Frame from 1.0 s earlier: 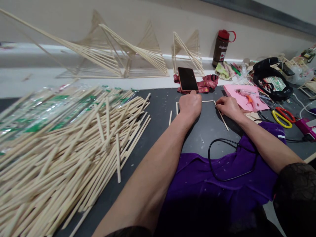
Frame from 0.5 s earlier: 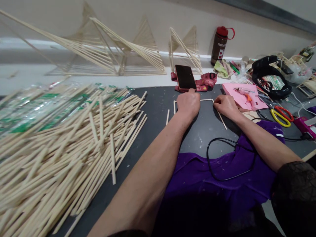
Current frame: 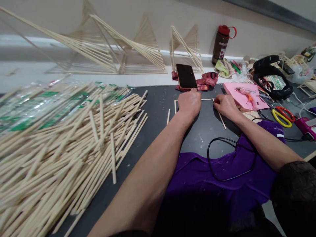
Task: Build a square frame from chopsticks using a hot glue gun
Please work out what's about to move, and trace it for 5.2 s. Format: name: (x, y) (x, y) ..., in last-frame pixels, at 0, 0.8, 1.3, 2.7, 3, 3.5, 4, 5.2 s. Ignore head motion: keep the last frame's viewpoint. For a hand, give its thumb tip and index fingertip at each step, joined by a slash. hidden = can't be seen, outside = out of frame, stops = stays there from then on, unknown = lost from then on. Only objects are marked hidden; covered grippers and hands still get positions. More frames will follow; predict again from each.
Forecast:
three-sided chopstick frame: (202, 99) (202, 100) (191, 101) (184, 102) (184, 102) (184, 101) (196, 101) (196, 102)
left hand: (196, 96)/(197, 98) (196, 97)/(196, 99) (168, 95)/(170, 94) (174, 102)/(174, 101) (174, 101)/(174, 101) (174, 101)/(174, 100) (176, 99)/(172, 100) (175, 104)/(175, 101)
right hand: (216, 103)/(214, 103) (215, 104)/(214, 104) (210, 100)/(207, 102) (191, 98)/(188, 101) (190, 98)/(187, 101) (191, 98)/(188, 101) (212, 93)/(207, 94) (213, 101)/(212, 101)

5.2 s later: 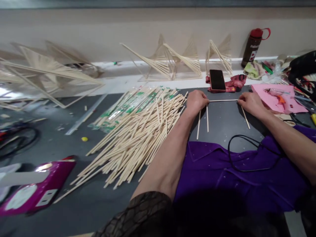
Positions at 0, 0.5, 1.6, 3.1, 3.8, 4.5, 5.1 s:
wooden chopstick: (199, 123) (199, 123) (199, 123) (199, 123) (195, 110) (243, 85) (242, 115)
left hand: (206, 102)/(206, 100) (206, 100)/(206, 99) (206, 100)/(206, 99) (199, 101)/(197, 101) (195, 100)/(196, 101) (244, 134)/(241, 125) (252, 175)/(252, 158)
right hand: (239, 100)/(238, 100) (239, 99)/(238, 99) (241, 99)/(238, 101) (241, 102)/(237, 102) (241, 99)/(237, 97) (240, 99)/(241, 106) (254, 126)/(252, 129)

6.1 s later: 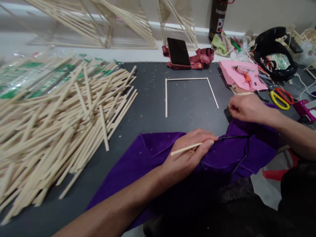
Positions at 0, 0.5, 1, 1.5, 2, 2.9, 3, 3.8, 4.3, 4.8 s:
wooden chopstick: (195, 145) (193, 147) (193, 146) (155, 116) (162, 109) (183, 118) (184, 117) stops
pink hot glue gun: (246, 74) (246, 74) (246, 74) (246, 74) (246, 74) (255, 71) (259, 61) (256, 52) (264, 39) (198, 61)
left hand: (211, 140)/(219, 143) (209, 141)/(218, 143) (209, 141)/(218, 144) (180, 105)/(184, 106) (179, 106)/(176, 107) (198, 121)/(192, 121) (199, 121)/(193, 121) (198, 121)/(193, 122) (199, 121)/(194, 121) (189, 114)/(190, 119)
right hand: (232, 108)/(231, 110) (215, 105)/(211, 110) (258, 33)/(254, 38) (190, 113)/(190, 112) (196, 116)/(196, 117) (253, 77)/(256, 81) (260, 71)/(261, 76) (257, 64)/(256, 62) (261, 57)/(255, 56) (199, 77)/(193, 78)

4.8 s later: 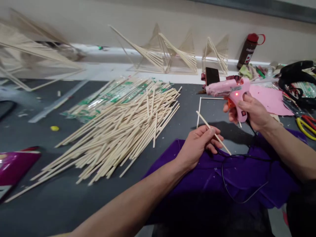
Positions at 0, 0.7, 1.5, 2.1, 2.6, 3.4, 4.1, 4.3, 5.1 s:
wooden chopstick: (213, 132) (213, 133) (214, 134) (214, 134) (214, 134) (176, 105) stops
pink hot glue gun: (234, 91) (227, 105) (228, 105) (229, 107) (229, 106) (233, 101) stops
left hand: (220, 129)/(218, 133) (218, 129)/(217, 132) (219, 130)/(219, 133) (218, 130)/(218, 133) (217, 131)/(218, 133) (180, 101)/(179, 103) (177, 100)/(178, 103) stops
right hand: (234, 103)/(227, 101) (226, 113)/(227, 119) (227, 113)/(231, 118) (227, 115)/(235, 121) (227, 114)/(236, 121) (233, 111)/(230, 115) (231, 110)/(233, 116) stops

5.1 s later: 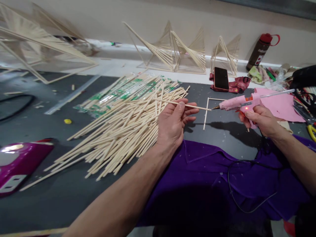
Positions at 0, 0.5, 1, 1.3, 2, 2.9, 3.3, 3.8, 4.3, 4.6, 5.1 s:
wooden chopstick: (184, 104) (181, 104) (186, 106) (191, 107) (205, 116) (224, 114) (225, 128) (224, 130) stops
pink hot glue gun: (243, 104) (243, 102) (259, 97) (269, 97) (275, 109) stops
left hand: (187, 99)/(187, 103) (184, 98)/(184, 101) (191, 104)/(191, 105) (194, 106)/(196, 107) (209, 113)/(209, 116) (204, 127)/(205, 125) (200, 130)/(203, 127) (201, 130)/(207, 128) (204, 128)/(208, 129) stops
right hand: (243, 112)/(241, 118) (243, 107)/(240, 112) (262, 111)/(255, 104) (269, 119)/(262, 104) (278, 111)/(276, 113) (232, 118)/(229, 119) (233, 128)/(231, 129) (230, 128)/(230, 129) stops

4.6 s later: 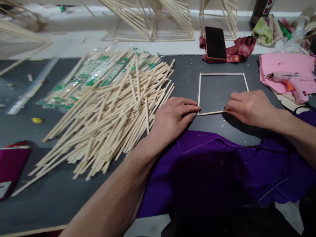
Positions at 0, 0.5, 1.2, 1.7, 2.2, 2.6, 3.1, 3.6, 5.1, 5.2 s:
wooden chopstick: (222, 112) (222, 111) (222, 111) (221, 111) (221, 111) (225, 111) (228, 109) (229, 111) stops
left hand: (198, 114)/(203, 113) (199, 111)/(203, 113) (198, 111)/(202, 111) (195, 109)/(199, 111) (197, 109)/(198, 109) (207, 107)/(206, 106) (229, 109)/(228, 109) (230, 110)/(229, 112) stops
right hand: (228, 109)/(229, 111) (229, 108)/(229, 111) (229, 107)/(229, 110) (239, 89)/(234, 93) (258, 105)/(249, 106) (256, 107)/(248, 106) (248, 102)/(248, 103) (248, 101)/(247, 102) (246, 99)/(245, 100) (245, 99)/(245, 100)

